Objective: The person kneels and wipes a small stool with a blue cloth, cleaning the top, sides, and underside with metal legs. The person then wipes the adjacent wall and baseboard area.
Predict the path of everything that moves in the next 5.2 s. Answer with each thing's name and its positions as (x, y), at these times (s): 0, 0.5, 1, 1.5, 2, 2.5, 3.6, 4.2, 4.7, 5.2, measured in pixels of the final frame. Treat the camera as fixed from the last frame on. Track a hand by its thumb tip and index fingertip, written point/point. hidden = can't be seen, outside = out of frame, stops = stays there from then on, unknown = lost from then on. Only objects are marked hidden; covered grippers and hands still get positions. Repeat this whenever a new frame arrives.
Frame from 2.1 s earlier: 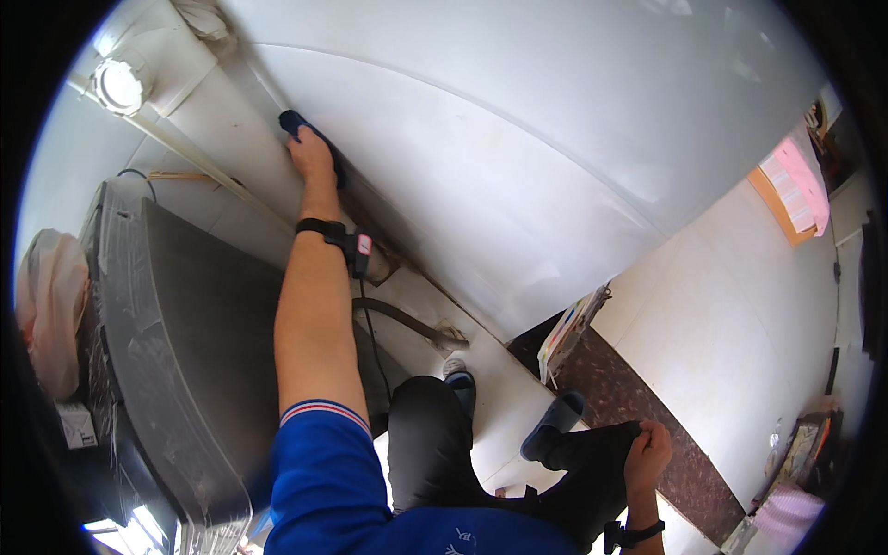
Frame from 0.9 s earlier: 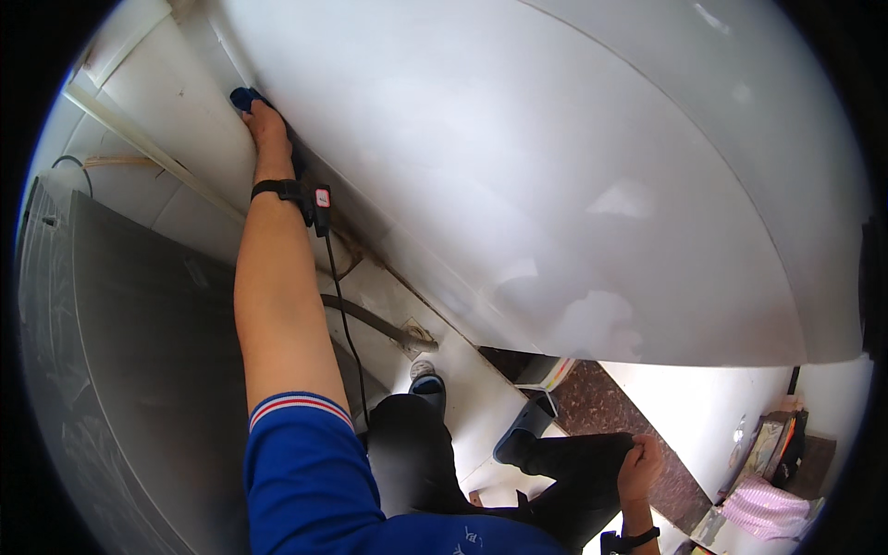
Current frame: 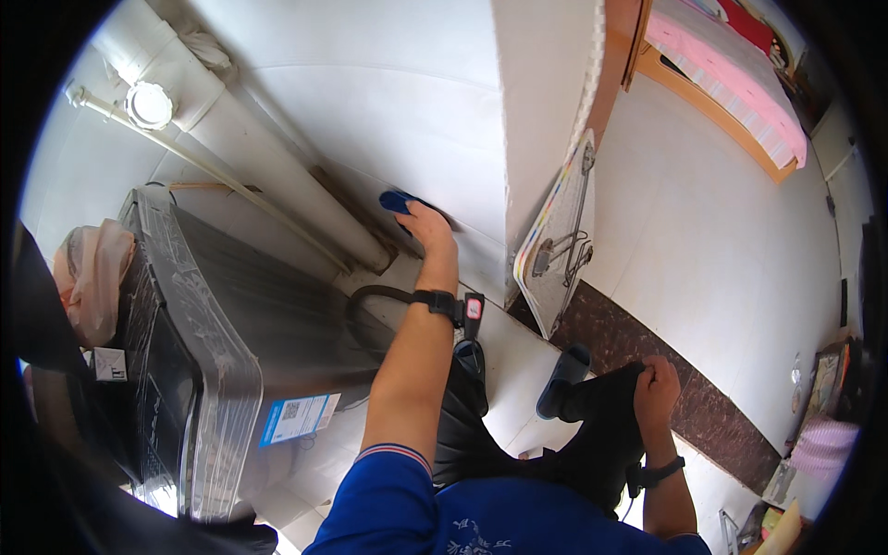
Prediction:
blue cloth: (411, 207) (460, 232) (455, 242) (450, 236) (423, 219) (354, 186) (308, 158) (322, 168) (371, 198) (435, 233)
left hand: (408, 202)/(397, 206) (451, 219)/(435, 222) (453, 225)/(453, 229) (461, 228)/(463, 232) (406, 203)/(399, 211) (348, 181)/(349, 185) (305, 155)/(299, 159) (317, 164)/(314, 165) (362, 191)/(358, 196) (423, 223)/(414, 225)
right hand: (653, 369)/(650, 363) (660, 376)/(657, 371) (649, 377)/(649, 372) (651, 381)/(651, 375) (667, 382)/(664, 376) (666, 370)/(661, 363) (655, 354)/(651, 351) (660, 362)/(655, 357) stops

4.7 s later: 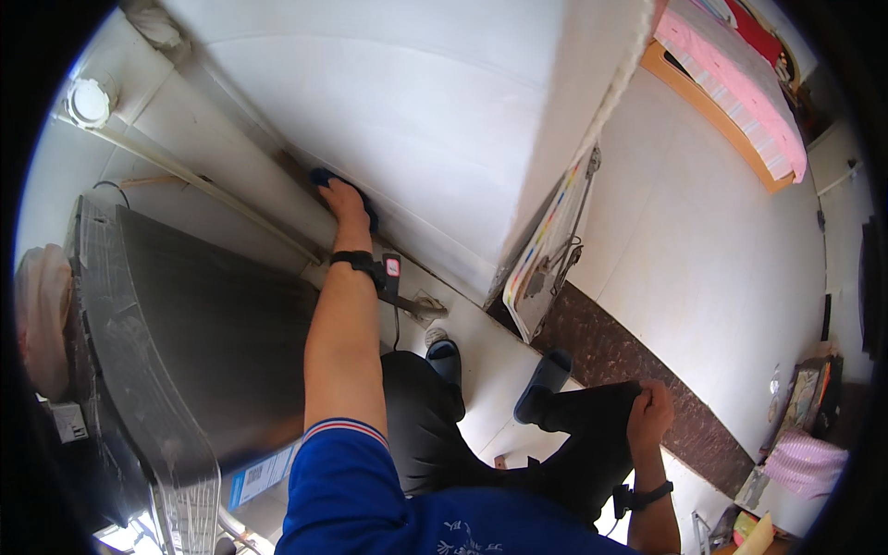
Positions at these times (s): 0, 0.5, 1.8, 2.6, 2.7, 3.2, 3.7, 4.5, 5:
blue cloth: (340, 186) (411, 229) (457, 240) (448, 242) (453, 248) (471, 274) (419, 230) (422, 249) (408, 239)
left hand: (329, 179)/(326, 182) (397, 218)/(387, 219) (449, 225)/(429, 209) (442, 229)/(418, 226) (448, 236)/(424, 231) (463, 265)/(449, 262) (417, 229)/(398, 224) (409, 240)/(408, 236) (398, 234)/(395, 232)

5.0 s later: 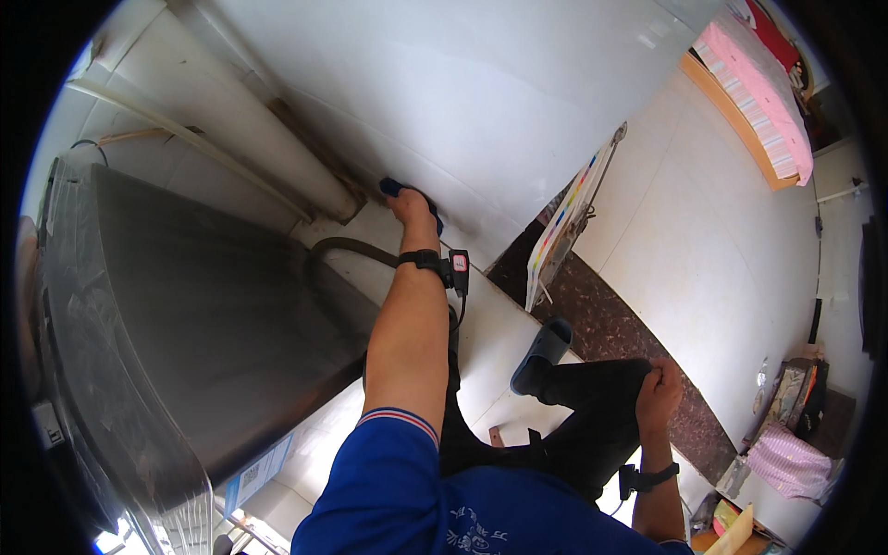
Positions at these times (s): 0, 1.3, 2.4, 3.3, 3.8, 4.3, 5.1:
blue cloth: (409, 196) (395, 191) (380, 151) (317, 121) (298, 110) (344, 157) (439, 222)
left hand: (399, 189)/(394, 187) (381, 167)/(380, 167) (375, 149)/(361, 144) (308, 114)/(304, 116) (292, 106)/(291, 107) (332, 145)/(334, 151) (421, 200)/(425, 202)
right hand: (660, 371)/(656, 363) (646, 370)/(646, 366) (640, 401)/(650, 380) (637, 362)/(636, 345) (634, 357)/(633, 340) (638, 361)/(637, 344) (642, 374)/(644, 359)

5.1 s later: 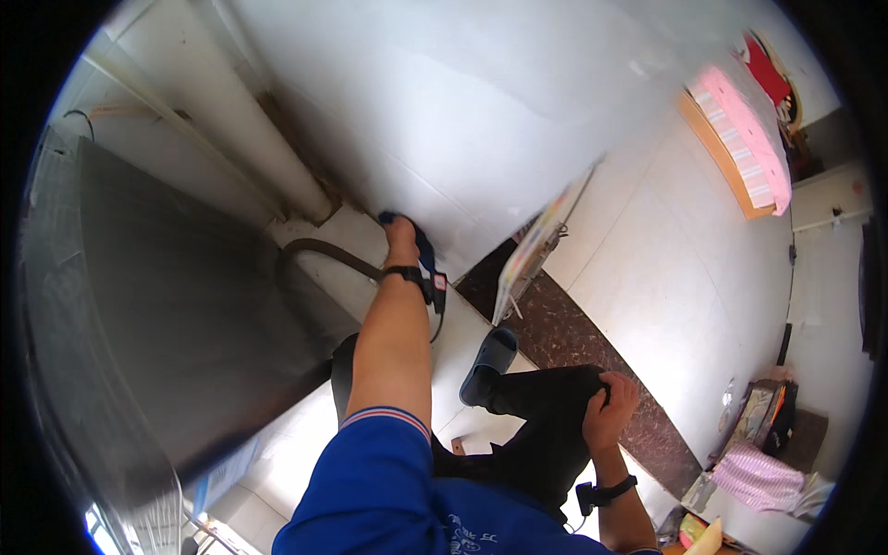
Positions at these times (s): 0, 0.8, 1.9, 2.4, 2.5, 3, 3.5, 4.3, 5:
blue cloth: (409, 232) (386, 198) (424, 239) (423, 252) (409, 238) (433, 264) (367, 205) (375, 221) (328, 171)
left hand: (393, 208)/(397, 211) (372, 177)/(368, 181) (417, 228)/(425, 234) (415, 240)/(422, 243) (403, 229)/(413, 230) (423, 256)/(432, 256) (362, 201)/(367, 208) (367, 212)/(366, 217) (331, 169)/(321, 177)
right hand: (604, 392)/(605, 378) (604, 402)/(607, 388) (608, 401)/(609, 388) (610, 397)/(610, 383) (610, 394)/(610, 381) (612, 385)/(611, 372) (615, 387)/(615, 374) (608, 377)/(610, 367) (608, 374)/(610, 363)

